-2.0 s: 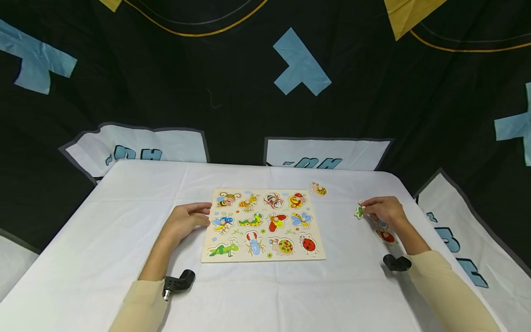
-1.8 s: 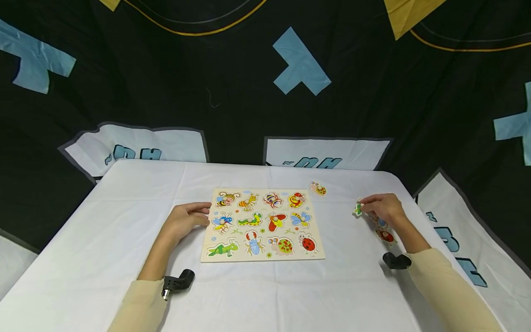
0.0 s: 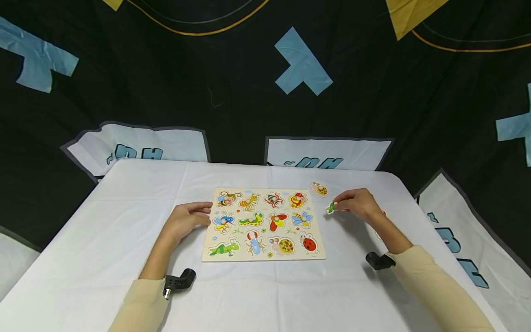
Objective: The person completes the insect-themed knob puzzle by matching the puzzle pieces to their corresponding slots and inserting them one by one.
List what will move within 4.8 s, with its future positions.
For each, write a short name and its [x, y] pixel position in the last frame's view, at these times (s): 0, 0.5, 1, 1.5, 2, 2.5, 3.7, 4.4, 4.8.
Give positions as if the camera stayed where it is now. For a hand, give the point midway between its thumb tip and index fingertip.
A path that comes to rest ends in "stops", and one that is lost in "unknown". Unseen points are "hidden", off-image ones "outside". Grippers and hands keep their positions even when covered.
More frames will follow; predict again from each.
green grasshopper puzzle piece: [331, 207] [323, 206] [312, 205] [299, 209] [289, 215] [276, 219] [241, 236] [222, 247] [218, 249]
right hand: [327, 203] [319, 203] [310, 202] [296, 207] [287, 213] [275, 219] [240, 235] [223, 244] [218, 247]

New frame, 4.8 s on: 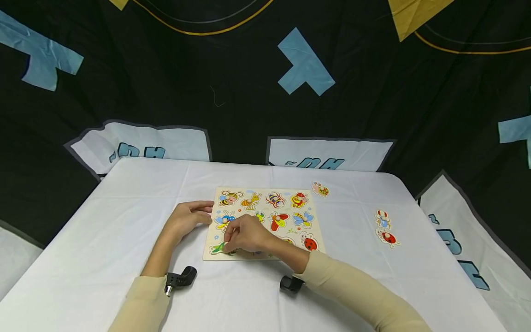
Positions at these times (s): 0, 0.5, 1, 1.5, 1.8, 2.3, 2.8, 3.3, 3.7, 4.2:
right hand: [219, 246] [218, 247] [219, 248] [218, 246] [224, 237] [237, 229] [251, 222] [266, 217] [280, 214] [298, 209]

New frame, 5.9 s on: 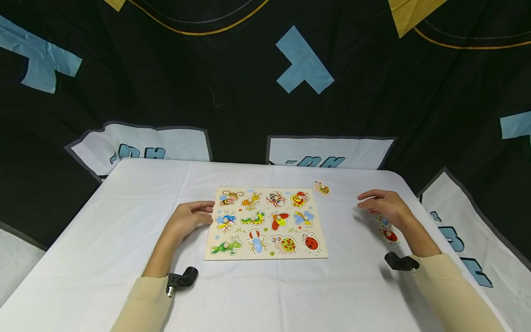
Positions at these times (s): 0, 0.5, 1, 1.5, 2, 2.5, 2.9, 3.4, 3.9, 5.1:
blue stag beetle puzzle piece with red pincers: [383, 222] [383, 222] [383, 222] [384, 219] [383, 219] [383, 218] [383, 218] [379, 214] [361, 211] [331, 213]
right hand: [350, 200] [365, 205] [375, 212] [376, 214] [376, 215] [376, 215] [375, 215] [373, 210] [355, 206] [325, 209]

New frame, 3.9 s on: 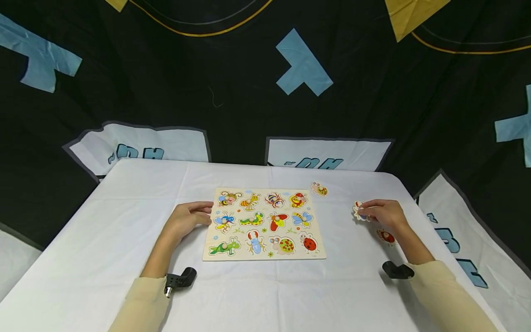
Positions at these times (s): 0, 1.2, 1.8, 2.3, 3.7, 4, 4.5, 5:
blue stag beetle puzzle piece with red pincers: [359, 212] [330, 214] [320, 215] [308, 217] [273, 231] [266, 235] [257, 242] [256, 242]
right hand: [353, 207] [323, 210] [312, 212] [300, 215] [267, 229] [260, 233] [251, 240] [249, 240]

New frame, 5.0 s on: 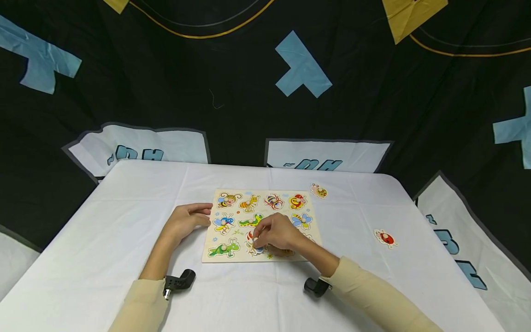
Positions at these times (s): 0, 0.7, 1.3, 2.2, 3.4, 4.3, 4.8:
right hand: [249, 242] [248, 242] [246, 244] [246, 244] [250, 230] [288, 191] [307, 183]

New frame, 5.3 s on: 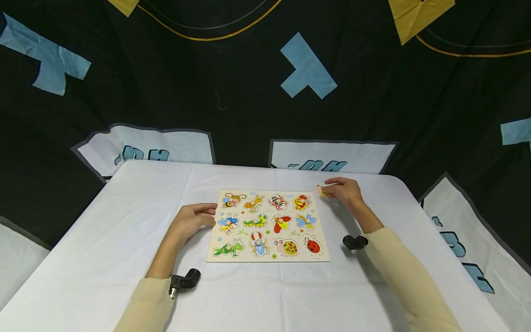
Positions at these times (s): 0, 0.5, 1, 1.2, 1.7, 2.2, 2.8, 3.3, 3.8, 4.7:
yellow spotted snail puzzle piece: [323, 192] [322, 192] [322, 191] [322, 191] [322, 191] [321, 191] [320, 191] [320, 191] [316, 191] [311, 196]
right hand: [318, 185] [319, 188] [317, 189] [317, 189] [317, 190] [317, 190] [317, 190] [318, 189] [314, 189] [308, 194]

